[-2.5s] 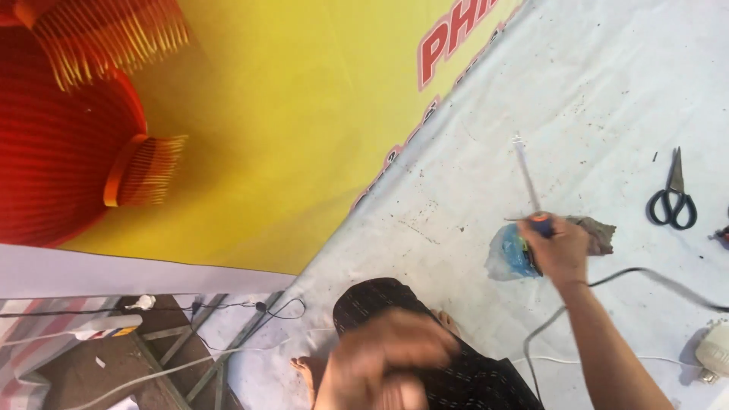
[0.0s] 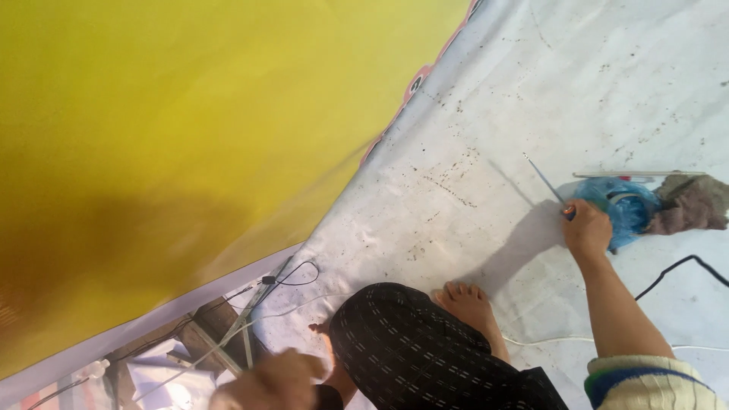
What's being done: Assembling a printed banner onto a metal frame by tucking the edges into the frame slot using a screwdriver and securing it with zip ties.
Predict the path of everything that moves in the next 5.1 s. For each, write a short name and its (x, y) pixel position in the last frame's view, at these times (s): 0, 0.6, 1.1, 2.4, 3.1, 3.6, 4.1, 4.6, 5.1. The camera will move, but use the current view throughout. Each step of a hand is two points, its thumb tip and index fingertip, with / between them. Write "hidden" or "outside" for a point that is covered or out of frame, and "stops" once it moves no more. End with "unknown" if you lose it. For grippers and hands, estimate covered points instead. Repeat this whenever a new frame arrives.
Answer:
screwdriver with blue and orange handle: (563, 204) (673, 213) (608, 213) (216, 292) (195, 295) (229, 301) (244, 293) (244, 291) (237, 294)
left hand: (278, 409)/(257, 409) (274, 312)/(272, 287) (285, 315)/(274, 283) (165, 318)/(162, 306) (146, 295)/(122, 291) (146, 294)/(117, 284) (104, 307)/(102, 290) (105, 312)/(77, 300) (103, 318)/(70, 303)
right hand: (567, 217)/(568, 206) (638, 218)/(645, 214) (583, 226)/(590, 221) (220, 334)/(227, 274) (218, 322)/(204, 294) (256, 318)/(233, 298) (278, 312)/(249, 290) (278, 313)/(250, 289) (271, 317)/(242, 293)

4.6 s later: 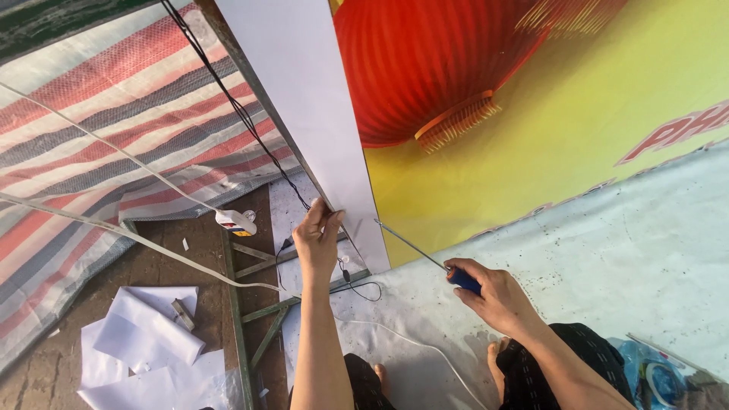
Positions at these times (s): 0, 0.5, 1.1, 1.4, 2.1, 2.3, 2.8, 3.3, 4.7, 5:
screwdriver with blue and orange handle: (439, 264) (440, 262) (441, 261) (452, 246) (458, 230) (462, 227) (460, 231) (453, 232) (469, 235) (468, 237)
left hand: (343, 215)/(331, 195) (339, 219)/(330, 193) (338, 219)/(327, 195) (355, 221)/(336, 207) (351, 210)/(325, 197) (333, 172)/(280, 145) (298, 136)/(293, 131) (294, 131)/(276, 136) outside/(215, 61) (211, 15)/(229, 51)
right hand: (460, 295)/(449, 265) (460, 294)/(450, 263) (457, 291)/(449, 262) (460, 278)/(459, 248) (458, 257)/(460, 235) (462, 255)/(463, 234) (460, 258)/(464, 235) (456, 263)/(460, 239) (468, 265)/(475, 241) (468, 268)/(475, 242)

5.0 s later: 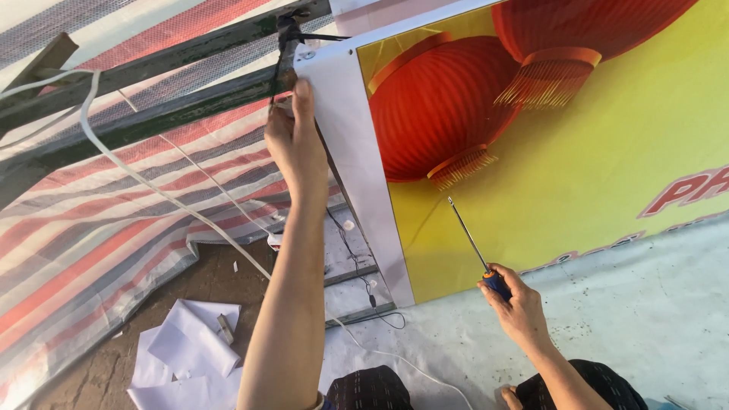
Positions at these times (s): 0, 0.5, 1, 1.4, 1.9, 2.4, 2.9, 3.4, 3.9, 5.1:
screwdriver with blue and orange handle: (484, 263) (488, 265) (492, 268) (496, 267) (523, 58) (368, 51) (366, 64) outside outside (599, 63)
left hand: (308, 92)/(311, 110) (397, 68)/(334, 7) (332, 59)/(322, 39) (287, 81)/(255, 24) (310, 64)/(262, 84) (299, 64)/(253, 85) (297, 71)/(259, 83) (337, 71)/(317, 21) (379, 60)/(364, 7) (322, 77)/(309, 33)
right hand: (483, 290)/(490, 268) (486, 291)/(494, 270) (489, 294)/(497, 273) (492, 296)/(498, 273) (569, 103)/(557, 45) (433, 66)/(419, 46) (402, 91)/(396, 82) outside outside (652, 153)/(600, 71)

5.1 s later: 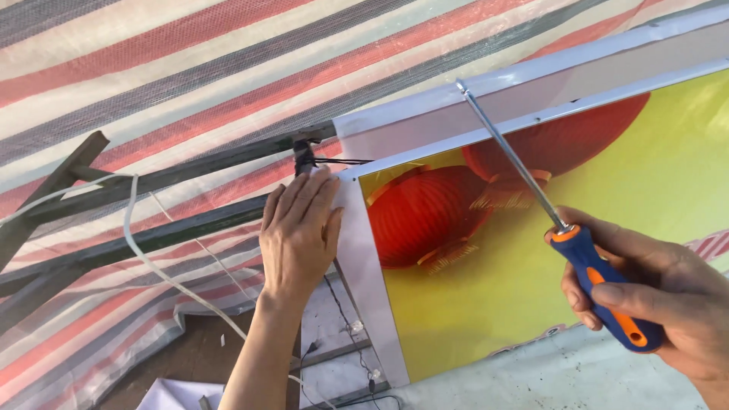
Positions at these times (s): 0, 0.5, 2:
screwdriver with blue and orange handle: (556, 219) (441, 270) (442, 311)
left hand: (338, 207)/(330, 177) (335, 198)/(303, 174) (330, 197)/(336, 198)
right hand: (600, 298)/(558, 221) (479, 321)/(455, 273) (471, 362)/(455, 321)

